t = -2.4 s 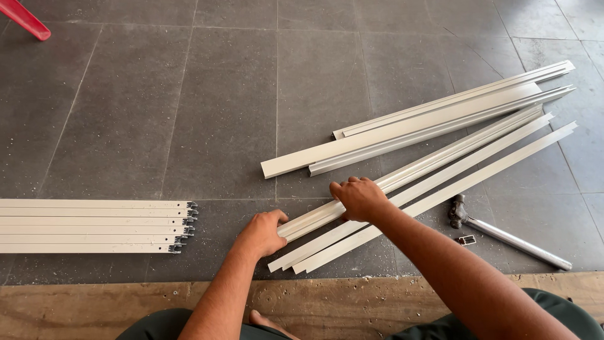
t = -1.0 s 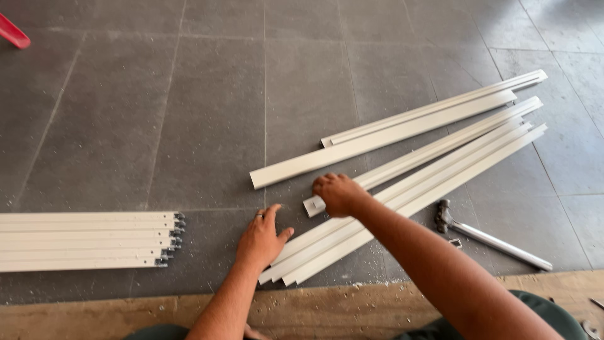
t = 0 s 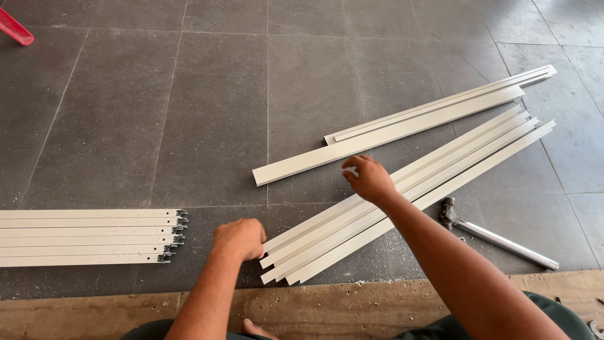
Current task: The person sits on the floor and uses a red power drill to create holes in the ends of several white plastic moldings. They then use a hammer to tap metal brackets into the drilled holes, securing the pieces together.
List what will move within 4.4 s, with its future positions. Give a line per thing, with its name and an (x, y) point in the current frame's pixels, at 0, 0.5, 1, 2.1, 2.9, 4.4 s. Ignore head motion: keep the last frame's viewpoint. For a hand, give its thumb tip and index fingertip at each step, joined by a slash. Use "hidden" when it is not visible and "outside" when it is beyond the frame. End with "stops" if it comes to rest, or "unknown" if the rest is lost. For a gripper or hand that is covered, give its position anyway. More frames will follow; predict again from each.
white plastic molding: (389, 134) (390, 142) (383, 172) (389, 180) (389, 180) (381, 172)
white plastic molding: (441, 105) (441, 105) (438, 101) (400, 154) (384, 170) (371, 159)
bundle of drilled white moldings with brackets: (91, 237) (91, 237) (91, 237) (91, 237) (91, 237) (77, 179)
left hand: (259, 253)/(263, 246) (266, 212)/(248, 183) (273, 230)/(270, 223) (273, 217)/(269, 219) (255, 220)/(240, 208) (147, 185)/(115, 197)
right hand: (344, 173)/(346, 168) (326, 177)/(313, 162) (336, 144)/(327, 130) (295, 215)/(291, 199) (267, 239)/(262, 213) (336, 275)/(296, 215)

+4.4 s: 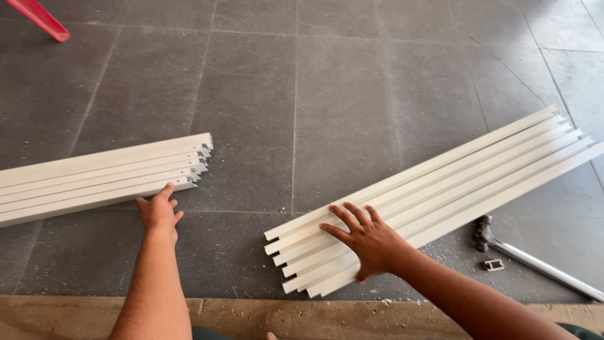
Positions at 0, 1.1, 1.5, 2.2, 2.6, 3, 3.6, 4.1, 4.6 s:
white plastic molding: (461, 219) (338, 238) (310, 239) (346, 232) (280, 254) (256, 271) (240, 268) stops
white plastic molding: (446, 213) (328, 228) (299, 229) (333, 222) (274, 241) (252, 257) (239, 254) stops
white plastic molding: (434, 208) (320, 217) (289, 219) (321, 213) (266, 229) (246, 243) (236, 239) stops
white plastic molding: (426, 196) (312, 206) (279, 209) (310, 203) (261, 216) (242, 229) (234, 224) stops
white plastic molding: (417, 186) (307, 195) (271, 198) (303, 192) (257, 204) (240, 215) (233, 210) stops
white plastic molding: (411, 173) (299, 185) (262, 188) (293, 183) (252, 192) (239, 202) (231, 196) stops
bundle of drilled white moldings with brackets: (104, 178) (156, 161) stops
small rectangular metal bracket: (493, 265) (493, 265) (493, 265) (493, 265) (493, 265) (461, 237) (466, 264) hidden hidden
left hand: (172, 186)/(139, 197) (285, 210)/(269, 189) (280, 197)/(263, 181) (397, 187)/(367, 157) (329, 214)/(309, 182) (323, 220)/(306, 195) (404, 310)/(391, 272) outside/(470, 321) (370, 276)/(364, 252)
right hand: (362, 290)/(322, 225) (314, 262)/(300, 228) (299, 253)/(298, 227) (474, 172)/(474, 164) (423, 211)/(427, 201) (454, 237)/(449, 237) (458, 265)/(456, 258) (477, 272)/(474, 260) (458, 261)/(459, 246)

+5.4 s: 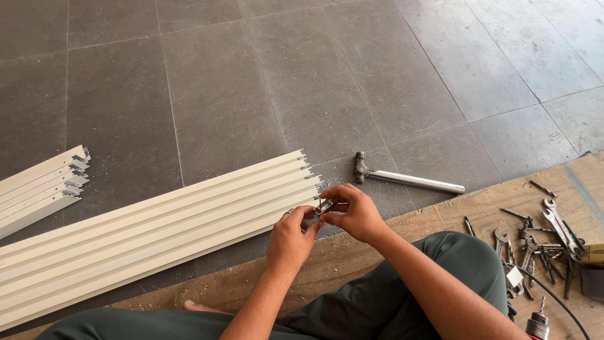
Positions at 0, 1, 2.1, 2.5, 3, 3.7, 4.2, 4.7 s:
white plastic molding: (162, 262) (162, 262) (162, 262) (162, 262) (162, 262) (162, 262) (162, 262) (188, 267)
ball-peen hammer with silver handle: (408, 178) (408, 178) (408, 178) (408, 178) (410, 183) (382, 174) (393, 197) (380, 178)
left hand: (321, 225)/(312, 208) (318, 214)/(311, 205) (322, 216)/(315, 203) (322, 217)/(316, 203) (323, 217)/(317, 204) (324, 216)/(318, 203) stops
right hand: (323, 218)/(322, 197) (328, 196)/(324, 188) (341, 196)/(337, 184) (342, 193)/(339, 181) (378, 189)/(381, 172) (363, 168)/(363, 161) (356, 199)/(355, 183) (353, 163)/(358, 154)

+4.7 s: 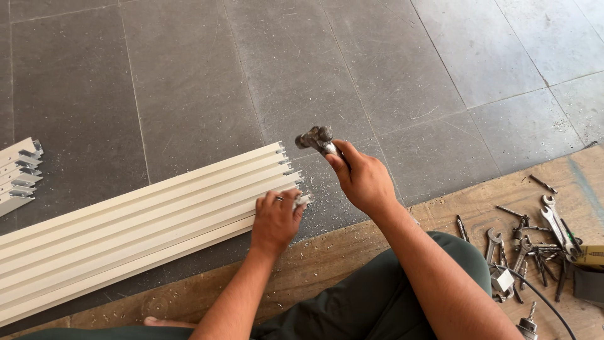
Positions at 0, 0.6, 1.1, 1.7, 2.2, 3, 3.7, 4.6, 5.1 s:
white plastic molding: (153, 251) (146, 246) (146, 246) (146, 246) (146, 246) (144, 262) (151, 259) stops
small rectangular metal bracket: (302, 200) (289, 186) (287, 191) (288, 190) (289, 190) (291, 189) (290, 176) stops
left hand: (305, 206)/(297, 194) (293, 197)/(283, 186) (287, 202)/(279, 188) (289, 202)/(281, 188) (289, 201)/(284, 188) (291, 199)/(281, 189) (289, 187)/(282, 174) stops
right hand: (328, 156)/(335, 144) (332, 159)/(339, 149) (330, 160)/(338, 150) (327, 162)/(337, 153) (319, 173)/(325, 157) (330, 162)/(337, 151) (331, 158)/(340, 148) (326, 161)/(335, 150) (318, 172)/(325, 159)

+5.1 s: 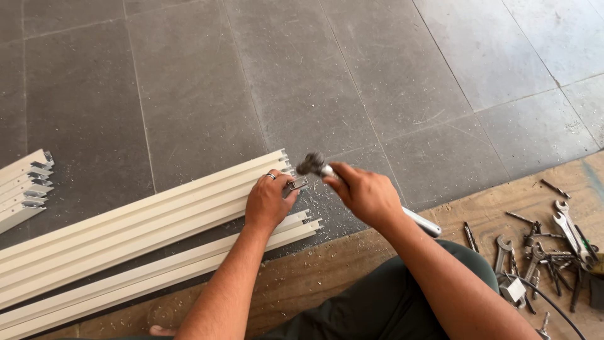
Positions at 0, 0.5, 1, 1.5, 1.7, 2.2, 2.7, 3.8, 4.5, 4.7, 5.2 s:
white plastic molding: (150, 243) (153, 257) (158, 258) stops
ball-peen hammer with silver handle: (366, 195) (370, 189) (371, 193) (372, 193) (372, 193) (373, 194) (340, 176) (364, 191) stops
small rectangular metal bracket: (296, 185) (299, 187) (287, 173) (287, 175) (288, 175) (288, 175) (289, 175) (280, 169) stops
left hand: (297, 191)/(291, 181) (299, 197)/(288, 187) (288, 182)/(280, 170) (285, 187)/(280, 174) (286, 186)/(281, 174) (286, 186)/(282, 175) (288, 185)/(283, 175) (281, 182)/(273, 168) stops
right hand: (324, 181)/(331, 167) (333, 167)/(342, 158) (329, 174)/(338, 164) (331, 174)/(340, 164) (331, 173)/(341, 164) (332, 175)/(342, 165) (309, 169)/(318, 146) (326, 169)/(335, 158) stops

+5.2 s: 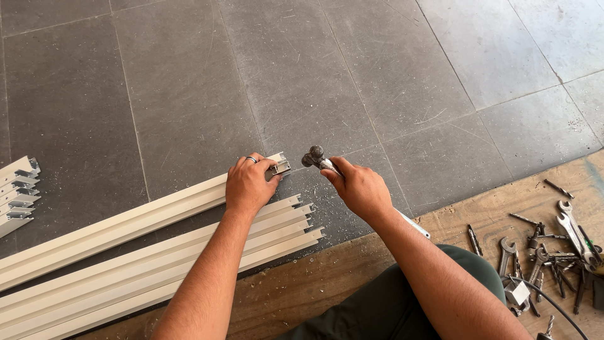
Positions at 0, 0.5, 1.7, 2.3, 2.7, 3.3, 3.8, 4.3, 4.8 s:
white plastic molding: (165, 291) (165, 291) (165, 291) (165, 291) (165, 291) (165, 291) (165, 291) (165, 291) (132, 317)
white plastic molding: (159, 280) (159, 280) (159, 280) (159, 280) (159, 280) (159, 280) (159, 280) (159, 280) (124, 305)
white plastic molding: (157, 266) (157, 266) (157, 266) (157, 266) (157, 266) (157, 266) (157, 266) (157, 266) (115, 294)
white plastic molding: (151, 252) (151, 252) (151, 252) (151, 252) (151, 252) (151, 252) (151, 252) (151, 252) (91, 294)
white plastic molding: (143, 228) (143, 228) (143, 228) (143, 228) (143, 228) (143, 228) (143, 228) (143, 228) (86, 279)
white plastic molding: (142, 211) (142, 211) (142, 211) (142, 211) (142, 211) (142, 211) (142, 211) (142, 211) (96, 252)
ball-peen hammer with silver handle: (363, 194) (341, 184) (361, 183) (359, 182) (359, 183) (335, 185) (387, 174) (395, 169) (395, 169)
small rectangular metal bracket: (280, 167) (282, 168) (270, 160) (275, 159) (276, 159) (277, 153) (278, 147) (319, 156) (319, 156)
left hand: (279, 179)/(274, 167) (281, 177)/(275, 166) (269, 167)/(264, 156) (273, 169)/(268, 156) (274, 169)/(269, 156) (276, 168)/(271, 158) (280, 155)/(273, 145) (312, 164)/(297, 132) (230, 202)/(218, 196)
right hand: (325, 172)/(335, 161) (296, 167)/(305, 148) (324, 156)/(332, 148) (322, 157)/(332, 149) (322, 159)/(332, 150) (285, 164)/(296, 149) (347, 149)/(358, 136) (337, 150)/(344, 133) (284, 267)/(263, 230)

